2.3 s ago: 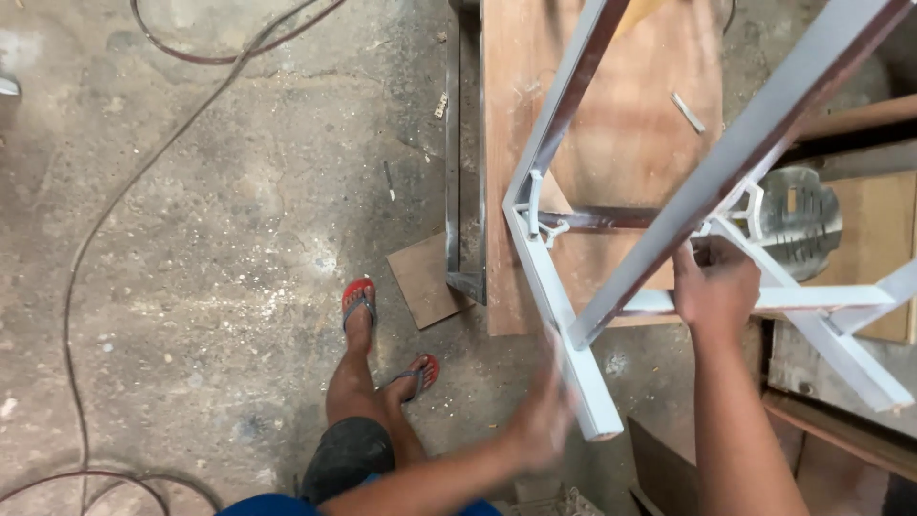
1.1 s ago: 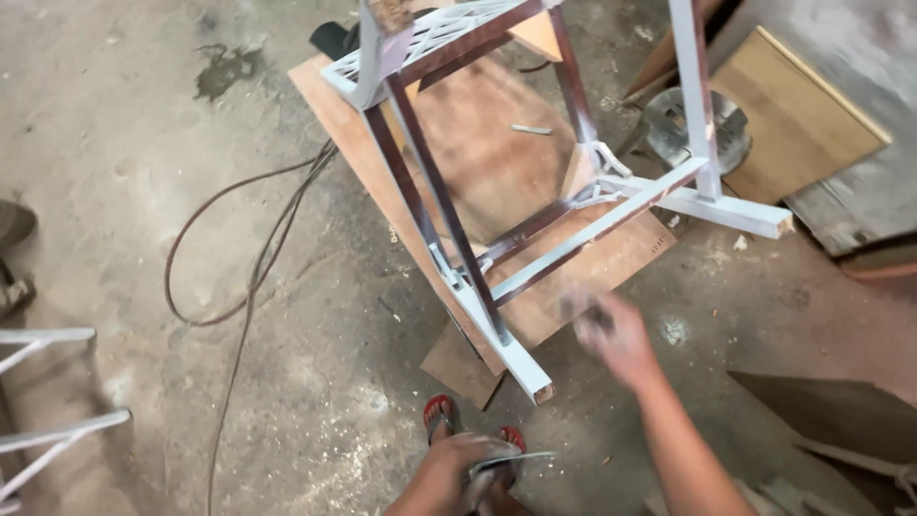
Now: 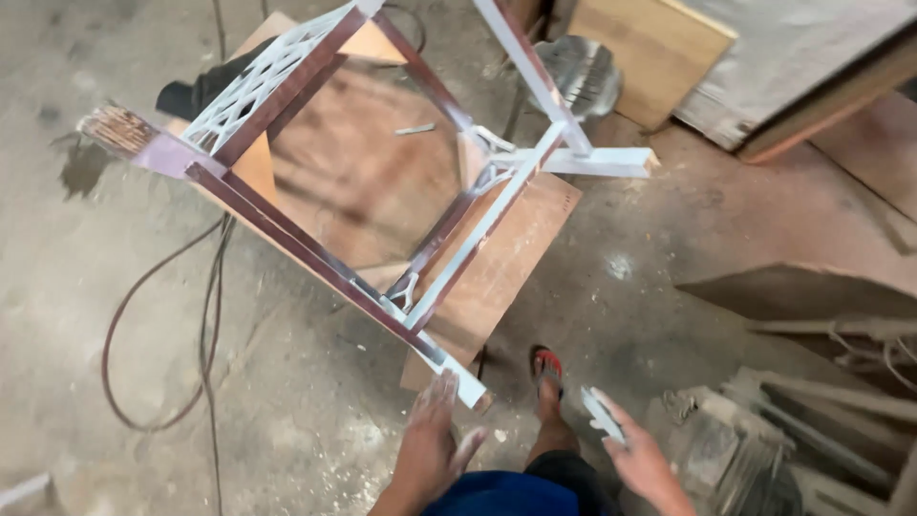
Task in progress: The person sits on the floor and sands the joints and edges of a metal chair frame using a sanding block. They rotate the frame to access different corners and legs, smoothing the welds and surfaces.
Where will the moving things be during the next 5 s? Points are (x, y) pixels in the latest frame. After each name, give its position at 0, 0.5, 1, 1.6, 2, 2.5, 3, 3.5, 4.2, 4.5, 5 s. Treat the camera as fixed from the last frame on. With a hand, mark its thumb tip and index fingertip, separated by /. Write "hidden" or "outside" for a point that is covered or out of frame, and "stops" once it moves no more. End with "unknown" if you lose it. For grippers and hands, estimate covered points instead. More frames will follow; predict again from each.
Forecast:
folded grey sandpaper: (602, 416) (568, 316) (487, 322) (414, 320) (405, 307) (420, 319) (415, 313) (406, 311) (421, 327) (430, 330) (521, 344)
left hand: (484, 432)/(457, 378) (492, 404)/(441, 372) (362, 357)/(347, 348) (310, 244)/(305, 251) (306, 250)/(300, 257) (313, 250)/(289, 261) (312, 257)/(299, 260) (313, 256)/(295, 262) (315, 253)/(291, 264) (314, 250)/(287, 263) (373, 309)/(354, 287)
right hand: (610, 441)/(597, 392) (584, 324)/(545, 309) (486, 315)/(485, 316) (402, 322)/(418, 306) (394, 309)/(408, 314) (421, 315)/(426, 323) (400, 313)/(417, 316) (401, 312)/(413, 313) (416, 333)/(424, 315) (428, 321)/(427, 307) (518, 342)/(516, 324)

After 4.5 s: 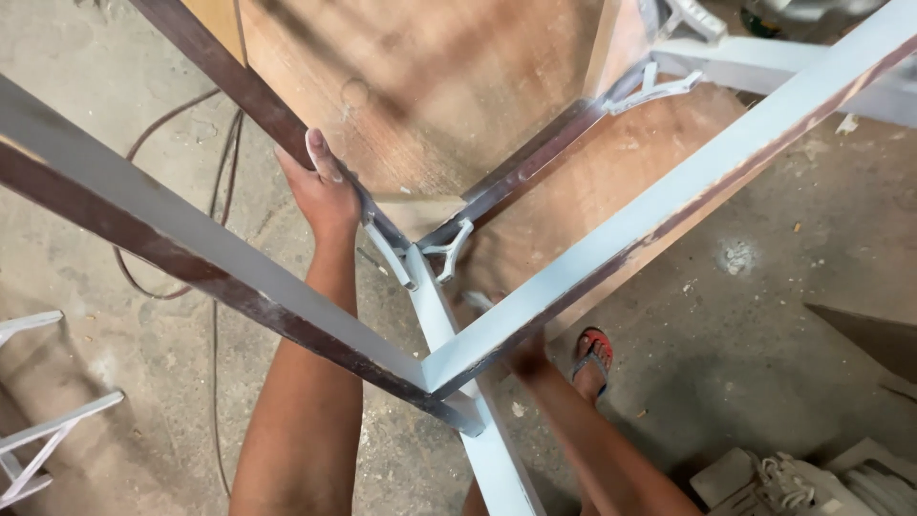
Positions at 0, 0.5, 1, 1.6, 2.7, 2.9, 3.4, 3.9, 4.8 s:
folded grey sandpaper: (479, 302) (613, 362) (613, 338) (615, 311) (433, 258) (435, 257) (440, 255) (446, 253) hidden
left hand: (312, 134)/(275, 144) (394, 261)/(371, 214) (438, 356)/(422, 285) (440, 356)/(436, 315) (521, 471)/(474, 452) (529, 466)/(477, 455) (506, 475)/(459, 457) (519, 484)/(452, 458) (530, 479)/(480, 452)
right hand: (478, 287)/(481, 267) (611, 359)/(613, 328) (627, 342)/(614, 325) (626, 313)/(615, 303) (443, 292)/(428, 278) (421, 303)/(418, 289) (416, 317)/(424, 302) (445, 297)/(437, 281) (418, 292)/(415, 268)

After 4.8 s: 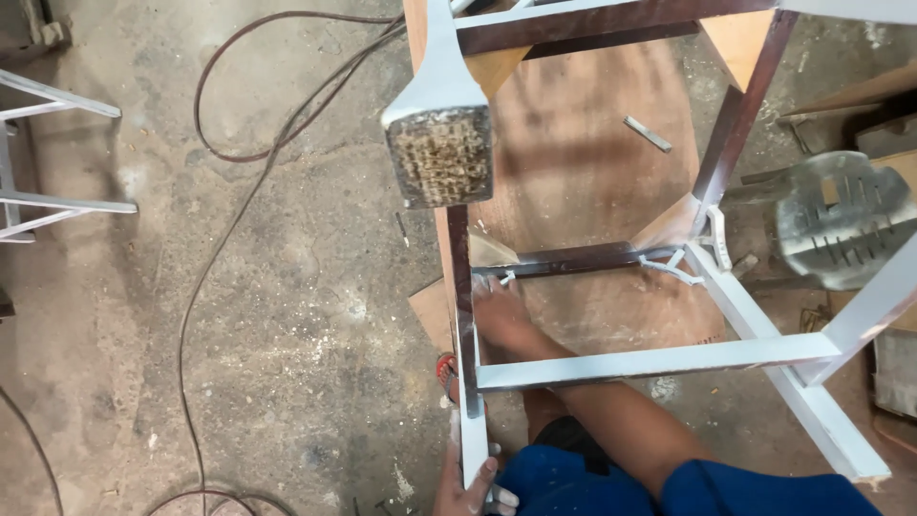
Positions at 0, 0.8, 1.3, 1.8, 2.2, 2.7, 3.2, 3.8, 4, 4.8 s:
folded grey sandpaper: hidden (480, 278) (483, 298) (478, 279) (481, 281) (554, 352) (626, 422) (573, 447) (471, 468) (436, 284)
left hand: (490, 451)/(458, 423) (491, 453)/(455, 417) (489, 450)/(453, 416) (491, 448)/(449, 414) (490, 449)/(446, 417) (481, 440)/(450, 405) (444, 352)/(469, 299) (444, 399)/(445, 393) (452, 504)/(458, 464) (428, 294)/(453, 288)
right hand: (465, 307)/(466, 286) (491, 308)/(468, 289) (476, 333)/(466, 302) (485, 304)/(467, 285) (487, 316)/(466, 289) (516, 373)/(504, 377) (639, 446)/(624, 412) (583, 453)/(583, 441) (493, 468)/(491, 457) (623, 305)/(641, 318)

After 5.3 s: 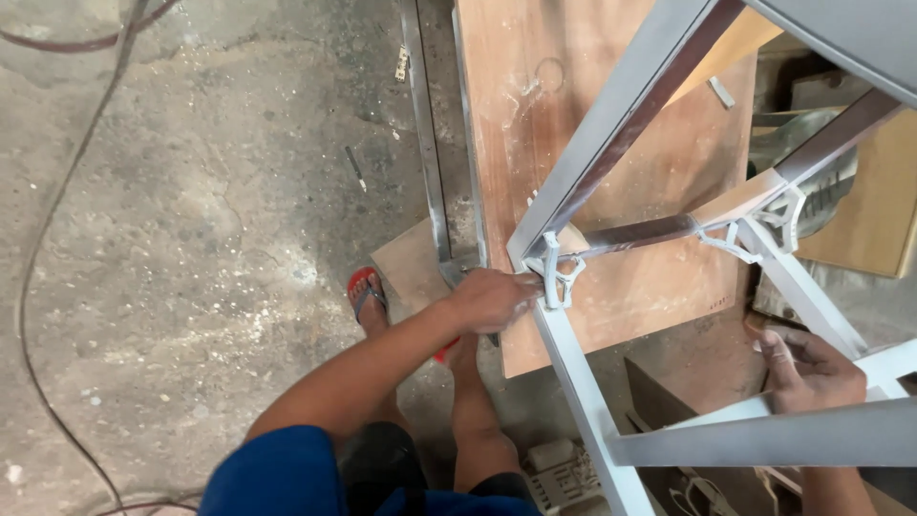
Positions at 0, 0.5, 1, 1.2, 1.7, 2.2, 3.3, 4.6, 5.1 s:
folded grey sandpaper: (530, 284) (523, 300) (526, 298) (524, 292) (526, 293) (521, 296) (522, 321) outside outside
left hand: (528, 308)/(544, 299) (524, 326)/(545, 311) (528, 317)/(548, 307) (524, 313)/(542, 300) (525, 315)/(543, 298) (513, 317)/(532, 288) (523, 343)/(539, 313) outside unknown
right hand: (766, 333)/(773, 340) (769, 335)/(781, 340) (764, 336)/(778, 338) (765, 336)/(776, 338) (765, 334)/(777, 334) (767, 335)/(777, 337) (767, 333)/(777, 334) (724, 512)/(757, 472) outside/(687, 508)

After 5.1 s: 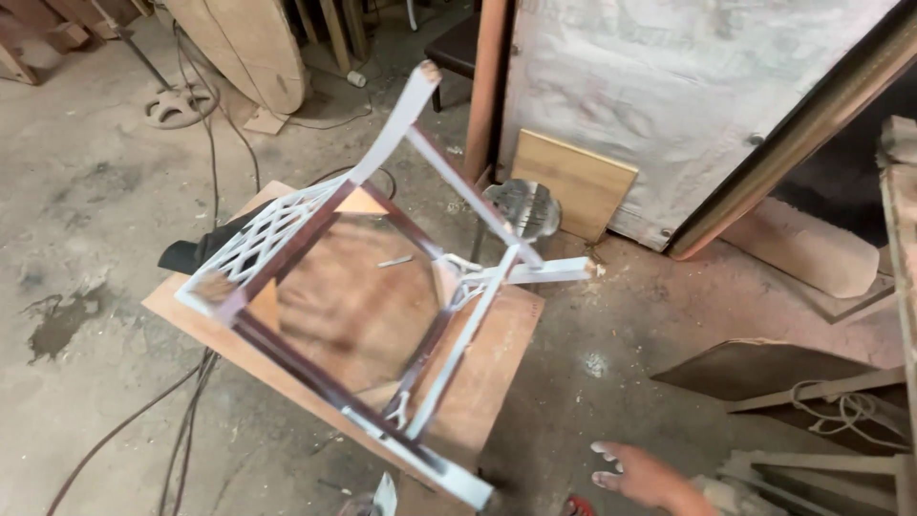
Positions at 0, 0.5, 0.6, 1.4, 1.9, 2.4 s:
folded grey sandpaper: (522, 498) (685, 433) (681, 405) (717, 262) (659, 195) (606, 197)
right hand: (594, 477)/(592, 449) (685, 442)/(676, 443) (679, 413)/(672, 411) (706, 254)/(698, 259) (659, 201)/(671, 195) (604, 201)/(593, 202)

